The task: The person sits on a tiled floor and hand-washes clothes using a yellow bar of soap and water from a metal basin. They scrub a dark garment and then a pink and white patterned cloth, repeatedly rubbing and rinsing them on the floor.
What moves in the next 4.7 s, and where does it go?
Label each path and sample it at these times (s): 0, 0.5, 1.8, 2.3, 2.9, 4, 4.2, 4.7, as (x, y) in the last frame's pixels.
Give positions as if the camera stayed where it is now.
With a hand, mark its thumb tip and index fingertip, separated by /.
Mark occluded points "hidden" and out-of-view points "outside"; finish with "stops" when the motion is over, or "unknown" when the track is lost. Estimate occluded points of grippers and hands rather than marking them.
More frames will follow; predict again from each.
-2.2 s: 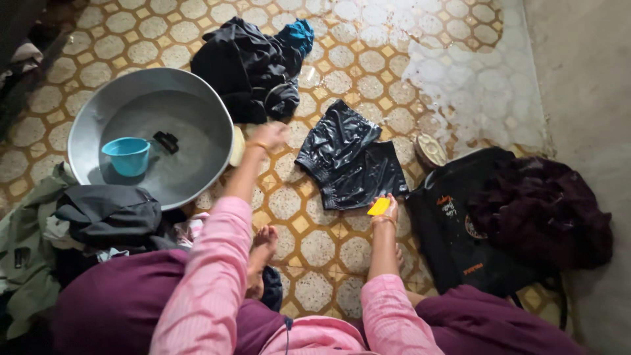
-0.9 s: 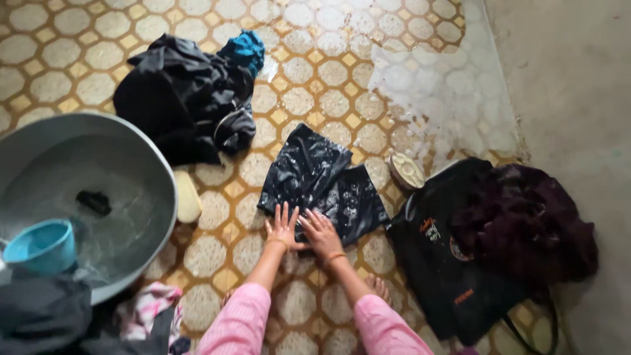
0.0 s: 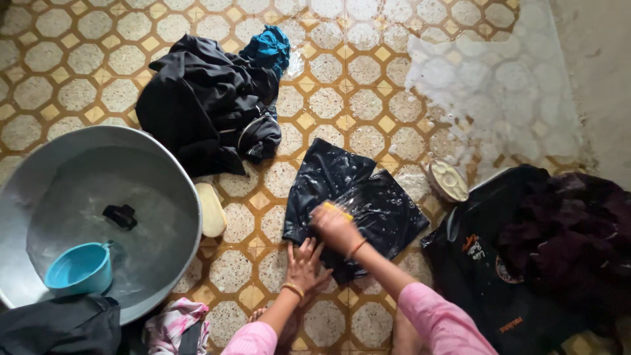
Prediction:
wet black shorts: (350, 207) (347, 210) (344, 215) (347, 216) (346, 220) (343, 192) (337, 198) (337, 205)
yellow soap bar: (335, 212) hidden (337, 195) (336, 195) (467, 256) (486, 260) stops
oval beige scrub brush: (448, 180) (448, 180) (448, 180) (448, 180) (448, 180) (372, 209) (364, 215) (369, 214)
left hand: (331, 271)/(320, 244) (323, 267)/(318, 244) (320, 264)/(317, 244) (319, 255)/(308, 233) (320, 249)/(307, 233) (357, 254)/(341, 209) (347, 259)/(335, 214) (345, 271)/(332, 225)
right hand: (320, 219)/(318, 212) (295, 222)/(283, 209) (356, 198)/(375, 185) (334, 204)/(340, 181) (441, 235)/(434, 236) (363, 216)/(380, 196) (348, 226)/(360, 206) (362, 218)/(367, 201)

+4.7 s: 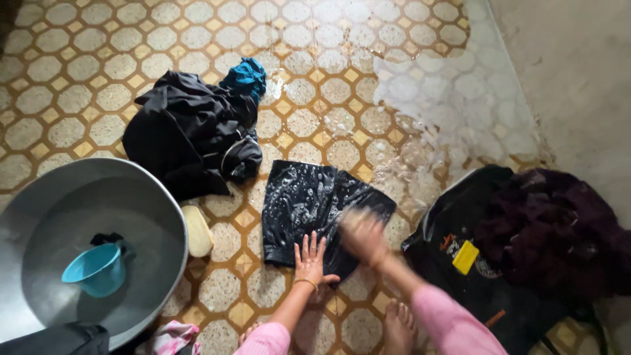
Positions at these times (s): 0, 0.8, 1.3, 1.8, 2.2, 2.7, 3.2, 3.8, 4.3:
wet black shorts: (323, 217) (320, 220) (326, 216) (324, 218) (327, 220) (328, 220) (329, 215) (329, 227) (329, 230)
oval beige scrub brush: (355, 223) (383, 200) (339, 215) (320, 245) (330, 207) (335, 247) (340, 267) (314, 201) (302, 186)
left hand: (337, 283)/(320, 237) (332, 271)/(306, 231) (332, 272)/(306, 227) (329, 275)/(299, 230) (332, 277)/(300, 230) (328, 278)/(303, 230) (331, 279)/(305, 231) (331, 284)/(329, 261) (334, 289)/(332, 260)
right hand: (348, 227)/(352, 210) (363, 201)/(372, 185) (334, 220)/(330, 206) (311, 267)/(305, 244) (327, 212)/(324, 198) (330, 260)/(325, 240) (341, 257)/(333, 246) (311, 210)/(307, 203) (294, 193)/(290, 183)

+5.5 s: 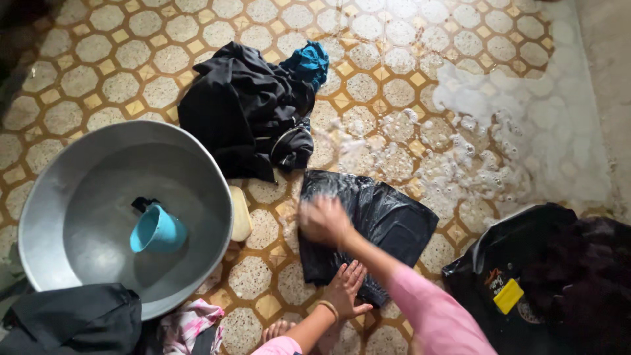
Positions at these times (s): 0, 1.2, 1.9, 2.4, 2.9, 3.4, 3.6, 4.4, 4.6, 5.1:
wet black shorts: (363, 232) (359, 228) (359, 216) (419, 153) (372, 201) (372, 198) (371, 204) (371, 211) (368, 207) (366, 204)
oval beige scrub brush: (315, 212) (364, 225) (437, 276) (440, 285) (438, 288) (431, 272) (405, 253) (429, 284) stops
left hand: (370, 307)/(360, 269) (364, 311)/(365, 272) (367, 249)/(369, 242) (423, 138)/(403, 123) (329, 262)/(321, 243) (365, 264)/(362, 249) (368, 272)/(360, 260) (371, 247)/(368, 248) stops
right hand: (308, 221)/(307, 205) (352, 230)/(352, 212) (422, 262)/(442, 256) (423, 269)/(447, 264) (421, 271)/(445, 265) (416, 256)/(440, 251) (387, 250)/(411, 233) (423, 244)/(439, 244) (432, 215)/(441, 210) (430, 202)/(435, 197)

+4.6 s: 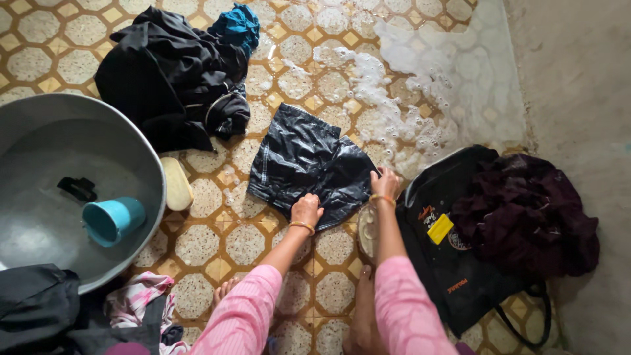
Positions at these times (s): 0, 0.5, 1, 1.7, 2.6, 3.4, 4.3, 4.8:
wet black shorts: (312, 168) (309, 165) (313, 164) (304, 157) (307, 160) stops
oval beige scrub brush: (369, 233) (369, 233) (369, 233) (369, 233) (320, 192) (314, 197) (324, 185) (339, 166)
left hand: (323, 210)/(316, 206) (321, 207)/(316, 206) (321, 207)/(315, 205) (305, 183)/(301, 179) (307, 215)/(298, 185) (310, 230)/(300, 188) (306, 228)/(297, 186) (310, 233)/(297, 188)
right hand: (372, 170)/(380, 165) (369, 158)/(373, 153) (375, 167)/(381, 164) (351, 133)/(359, 129) (315, 195)/(313, 182) (308, 208)/(302, 193) (317, 192)/(314, 178) (333, 167)/(335, 154)

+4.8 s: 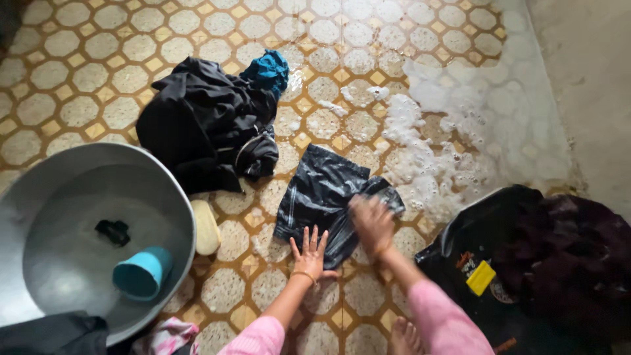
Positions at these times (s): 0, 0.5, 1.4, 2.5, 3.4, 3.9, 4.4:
wet black shorts: (335, 202) (332, 200) (336, 235) (333, 230) (345, 234) (343, 232) (341, 229)
oval beige scrub brush: (367, 212) (390, 263) (395, 276) (285, 241) (290, 225) (284, 258) (300, 247)
left hand: (336, 277)/(323, 230) (336, 263)/(322, 225) (327, 285)/(323, 272) (240, 206)/(233, 203) (301, 270)/(273, 245) (286, 266)/(274, 241) (301, 271)/(273, 241)
right hand: (360, 211)/(362, 197) (374, 256)/(392, 242) (395, 256)/(412, 247) (281, 249)/(280, 226) (282, 237)/(276, 221) (278, 273)/(269, 254) (294, 252)/(287, 239)

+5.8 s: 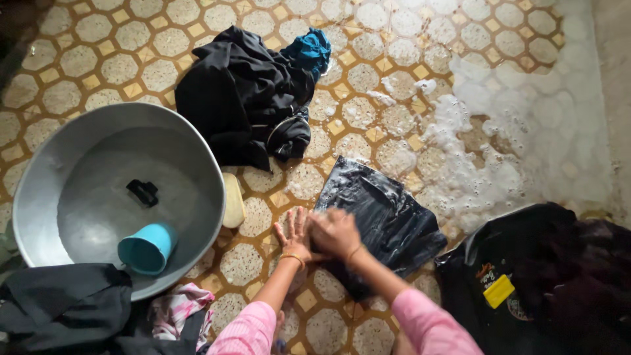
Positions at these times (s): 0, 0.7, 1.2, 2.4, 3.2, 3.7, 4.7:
wet black shorts: (377, 223) (374, 226) (373, 225) (376, 217) (373, 220) (420, 180) (362, 204)
oval beige scrub brush: (325, 225) (357, 151) (380, 167) (388, 238) (423, 269) (424, 275) (424, 276)
left hand: (329, 262)/(307, 212) (330, 258)/(307, 210) (331, 257)/(307, 209) (333, 246)/(314, 200) (363, 264)/(365, 259) (370, 157)/(386, 157) (321, 237)/(323, 228)
right hand: (316, 230)/(314, 216) (340, 156)/(341, 145) (367, 165)/(373, 158) (375, 241)/(383, 221) (410, 265)/(436, 258) (417, 264)/(437, 262) (408, 267)/(438, 258)

